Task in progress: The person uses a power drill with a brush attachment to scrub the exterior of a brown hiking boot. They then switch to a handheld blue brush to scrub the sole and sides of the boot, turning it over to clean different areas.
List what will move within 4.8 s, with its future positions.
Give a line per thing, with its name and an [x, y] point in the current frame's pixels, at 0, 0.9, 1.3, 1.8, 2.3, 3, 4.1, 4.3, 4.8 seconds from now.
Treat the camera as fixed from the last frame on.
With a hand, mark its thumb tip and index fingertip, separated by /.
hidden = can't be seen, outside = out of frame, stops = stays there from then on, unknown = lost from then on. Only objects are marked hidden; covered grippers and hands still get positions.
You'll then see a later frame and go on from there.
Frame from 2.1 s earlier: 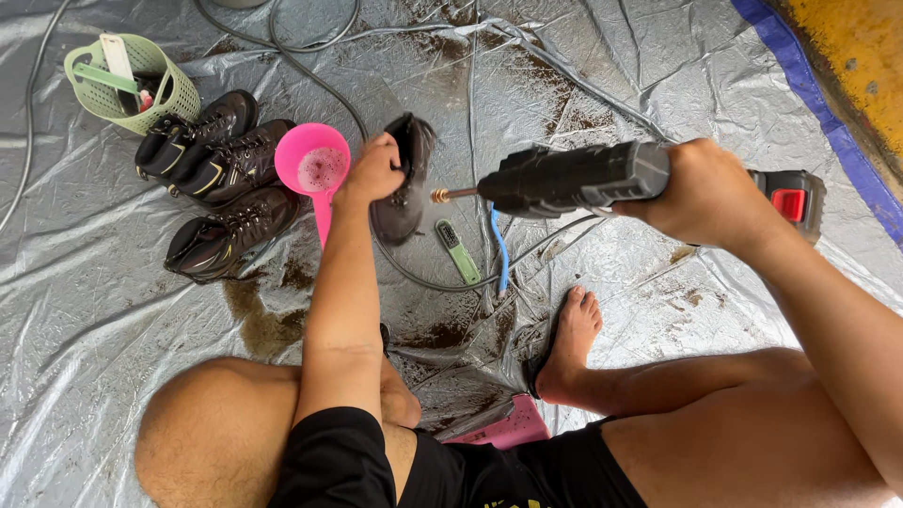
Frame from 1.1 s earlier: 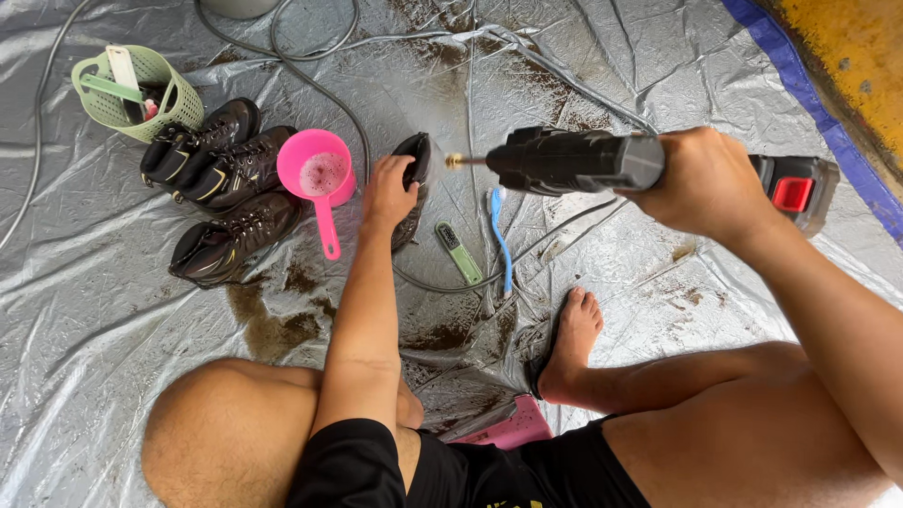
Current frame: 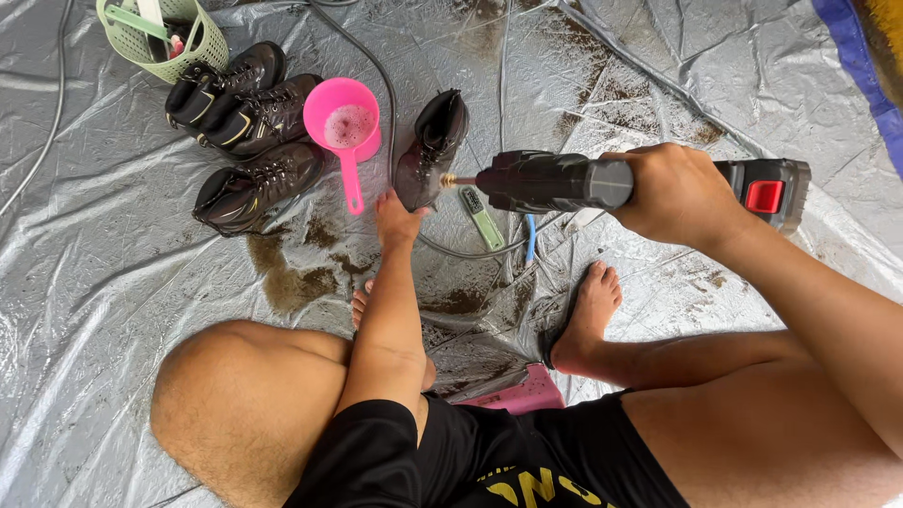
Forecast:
brown hiking boot: [430, 150] [417, 134] [417, 145] [417, 146] [413, 133] [450, 117] [418, 129] [418, 132] [411, 130]
black cordless pressure washer gun: [600, 185] [610, 154] [648, 119] [637, 108] [639, 97] [685, 95] [669, 91] [655, 111] [641, 144]
left hand: [427, 209]/[391, 190] [418, 194]/[410, 197] [415, 193]/[418, 203] [412, 193]/[415, 198] [419, 156]/[413, 178] [431, 117]/[420, 53] [390, 73]/[405, 44] [413, 77]/[412, 47] [415, 82]/[402, 53]
right hand: [622, 194]/[619, 194] [615, 176]/[631, 165] [648, 143]/[687, 134] [638, 137]/[676, 129] [636, 133]/[670, 112] [680, 136]/[704, 107] [669, 133]/[692, 97] [660, 146]/[704, 123] [643, 177]/[682, 159]

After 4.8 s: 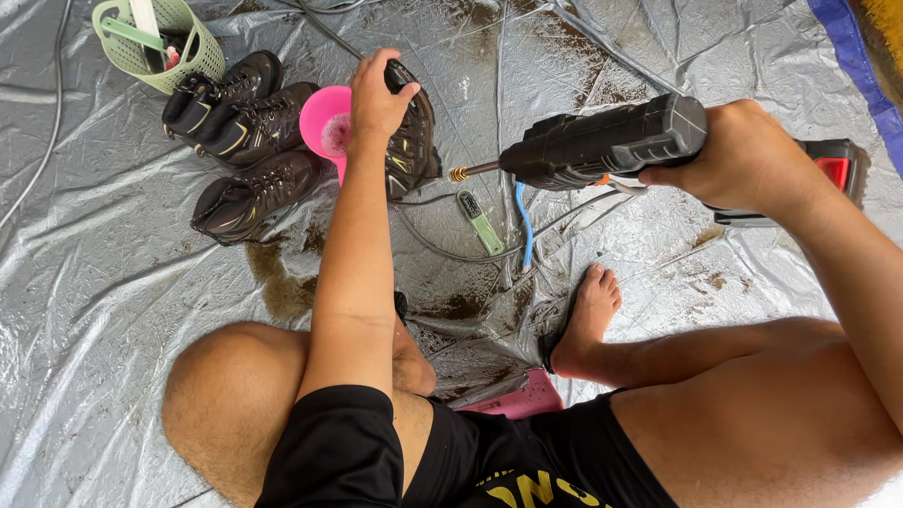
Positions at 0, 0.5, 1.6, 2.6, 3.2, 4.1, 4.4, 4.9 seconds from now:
brown hiking boot: [411, 134] [404, 141] [431, 136] [433, 129] [436, 140] [458, 128] [456, 126] [450, 130]
black cordless pressure washer gun: [642, 147] [647, 132] [690, 100] [657, 153] [705, 105] [568, 117] [541, 119] [538, 135]
left hand: [414, 86]/[400, 58] [420, 96]/[369, 49] [421, 88]/[424, 67] [422, 87]/[418, 62] [422, 102]/[418, 73] [444, 94]/[435, 64] [445, 98]/[436, 67] [439, 100]/[430, 70]
right hand: [645, 180]/[684, 161] [650, 171]/[688, 147] [693, 145]/[719, 107] [659, 181]/[701, 161] [708, 148]/[737, 103] [559, 148]/[578, 145] [533, 150]/[553, 143] [532, 168]/[550, 154]

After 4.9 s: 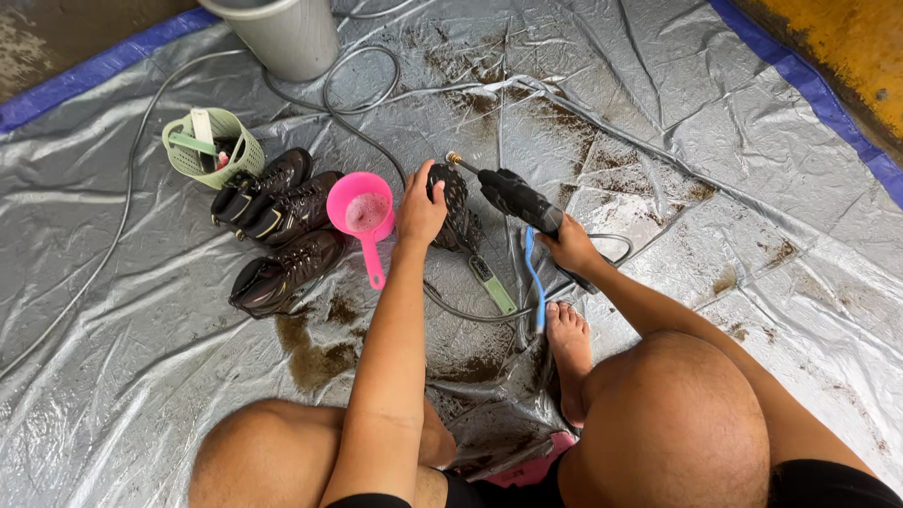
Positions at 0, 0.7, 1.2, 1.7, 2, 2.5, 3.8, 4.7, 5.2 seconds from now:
brown hiking boot: [453, 209] [460, 211] [463, 220] [475, 222] [477, 242] [473, 230] [466, 236] [451, 247] [450, 254]
light green scrub brush: [492, 285] [492, 285] [492, 285] [492, 285] [492, 285] [492, 285] [492, 285] [514, 275] [506, 277]
left hand: [441, 184]/[432, 160] [448, 192]/[440, 168] [466, 207]/[456, 182] [488, 209]/[470, 192] [455, 239]/[456, 205] [452, 263]/[451, 237] [446, 250]/[445, 234] [441, 256]/[435, 245] [448, 260]/[437, 251]
right hand: [532, 236]/[548, 223] [558, 232]/[532, 204] [529, 233]/[532, 202] [479, 251]/[492, 197] [489, 225]/[497, 194] [485, 203]/[497, 170] [488, 230]/[490, 228] [518, 308]/[511, 297] [521, 312]/[521, 313]

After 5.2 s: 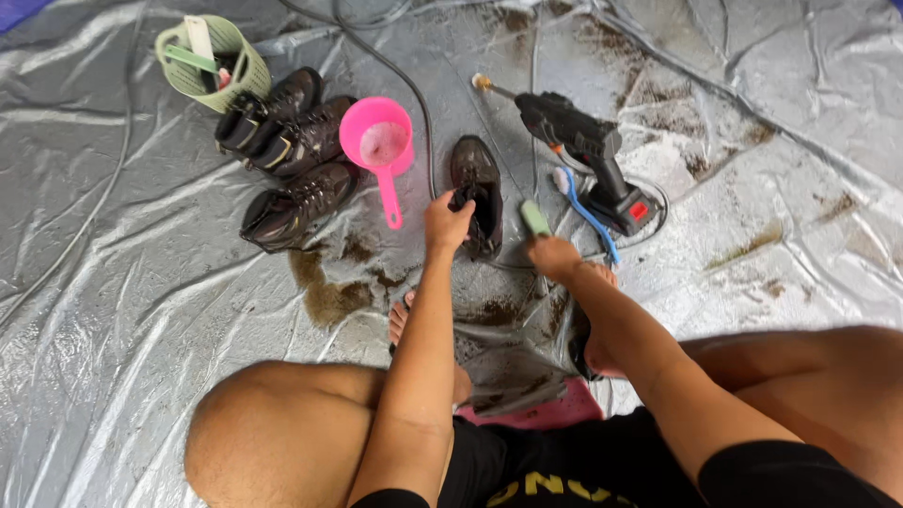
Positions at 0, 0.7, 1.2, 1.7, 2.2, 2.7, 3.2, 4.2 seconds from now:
brown hiking boot: [477, 195] [491, 196] [503, 172] [492, 176] [485, 189] [481, 187] [484, 189] [475, 201]
light green scrub brush: [536, 223] [522, 234] stops
left hand: [474, 201]/[462, 191] [500, 219]/[482, 201] [480, 198]/[478, 183] [468, 199]/[466, 186] [471, 208]/[466, 196] [469, 220]/[461, 206] [470, 233]/[464, 216] [466, 209]/[458, 196]
right hand: [546, 260]/[545, 261] [503, 192]/[500, 183] [506, 166]/[505, 157] [499, 178]/[496, 167] [493, 214]/[499, 187] [506, 214]/[501, 187] [506, 206]/[512, 203] [479, 192]/[489, 198]

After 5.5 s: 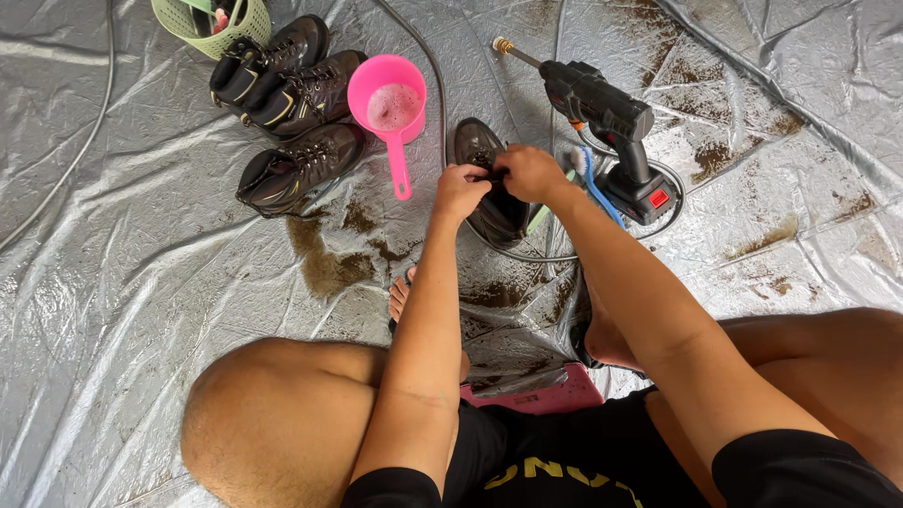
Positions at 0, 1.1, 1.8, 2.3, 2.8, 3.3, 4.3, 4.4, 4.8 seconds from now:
brown hiking boot: [490, 183] [501, 184] [500, 186] [496, 140] [495, 151] [511, 153] [517, 153] stops
blue long-handled brush: [598, 193] [603, 181] [540, 172] [546, 145] [555, 163] [558, 180] [574, 181] [575, 174] [582, 173]
left hand: [490, 185]/[488, 173] [496, 184]/[498, 180] [502, 191]/[485, 195] [491, 179]/[477, 154] [497, 171]/[494, 156] [505, 176]/[510, 177] [516, 194]/[514, 181] [516, 189]/[512, 179] [516, 186]/[514, 183]
right hand: [502, 176]/[497, 171] [571, 203]/[578, 190] [513, 189]/[516, 187] [520, 169]/[519, 157] [521, 186]/[523, 158] [532, 183]/[531, 176] stops

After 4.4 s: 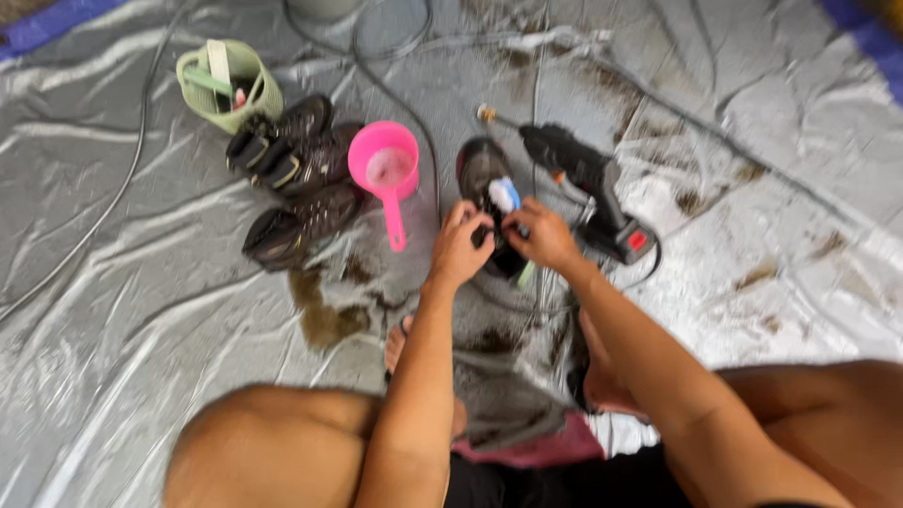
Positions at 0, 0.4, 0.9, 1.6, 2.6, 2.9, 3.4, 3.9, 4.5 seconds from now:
blue long-handled brush: [511, 206] [513, 207] [519, 203] [512, 203] [515, 199] [511, 205] [520, 199] [520, 196] [535, 195]
right hand: [507, 234]/[505, 223] [510, 234]/[507, 227] [511, 229]/[510, 222] [513, 233]/[504, 220] [509, 233]/[506, 223] [511, 240]/[510, 231] [518, 228]/[517, 220] [518, 224]/[522, 222] [520, 232]/[520, 211]

